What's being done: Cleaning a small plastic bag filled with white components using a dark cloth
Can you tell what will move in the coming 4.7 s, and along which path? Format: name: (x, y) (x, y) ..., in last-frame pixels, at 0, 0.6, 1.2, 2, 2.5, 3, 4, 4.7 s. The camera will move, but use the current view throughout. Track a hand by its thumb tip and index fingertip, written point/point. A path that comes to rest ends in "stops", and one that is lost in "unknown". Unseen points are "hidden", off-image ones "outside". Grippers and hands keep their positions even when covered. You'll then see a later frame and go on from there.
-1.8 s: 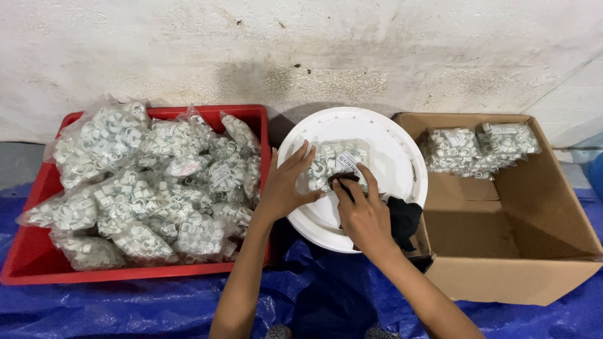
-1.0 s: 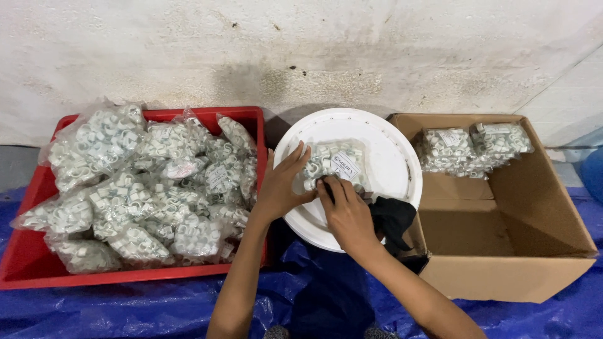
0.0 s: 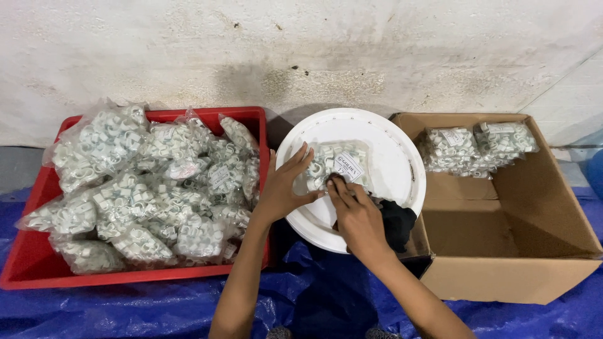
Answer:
dark cloth: (392, 219) (392, 217) (387, 215) (403, 215) (403, 215) (407, 213) (406, 213) (402, 214)
right hand: (337, 200)/(325, 181) (333, 199)/(320, 182) (324, 201)/(309, 187) (357, 200)/(348, 185) (360, 201)/(352, 182) (363, 199)/(352, 179) (359, 193)/(348, 172) (352, 184)/(346, 168)

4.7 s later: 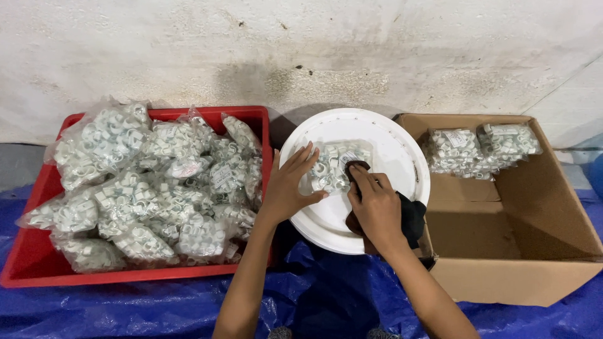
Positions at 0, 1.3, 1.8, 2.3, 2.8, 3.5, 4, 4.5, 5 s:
dark cloth: (406, 214) (393, 215) (403, 212) (374, 224) (369, 224) (366, 224) stops
right hand: (356, 183)/(350, 167) (327, 190)/(320, 188) (343, 191)/(335, 186) (370, 197)/(361, 170) (367, 182)/(358, 173) (367, 183)/(360, 169) (367, 184)/(359, 169) (363, 185)/(353, 172) (368, 185)/(359, 171)

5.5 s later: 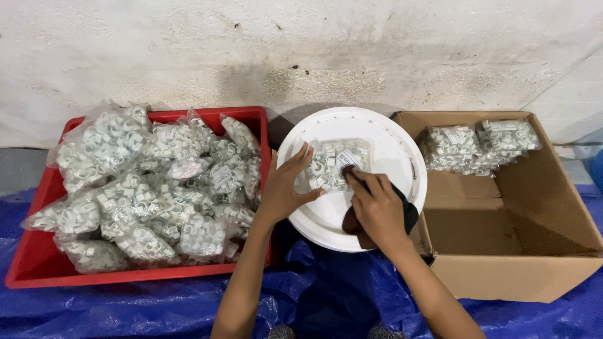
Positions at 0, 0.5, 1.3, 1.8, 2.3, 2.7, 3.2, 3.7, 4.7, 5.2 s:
dark cloth: (356, 221) (407, 209) (368, 220) (366, 220) (365, 221) (379, 220) (390, 214) (391, 211) (395, 195) (398, 187)
left hand: (326, 194)/(313, 149) (341, 196)/(314, 139) (348, 193)/(317, 139) (351, 191)/(320, 138) stops
right hand: (357, 189)/(347, 176) (354, 193)/(341, 180) (375, 184)/(365, 167) (371, 182)/(363, 164) (371, 189)/(361, 174) (379, 181)/(366, 168) (386, 185)/(370, 178) (383, 180)/(369, 173) (372, 150)/(359, 143) (372, 143)/(360, 138)

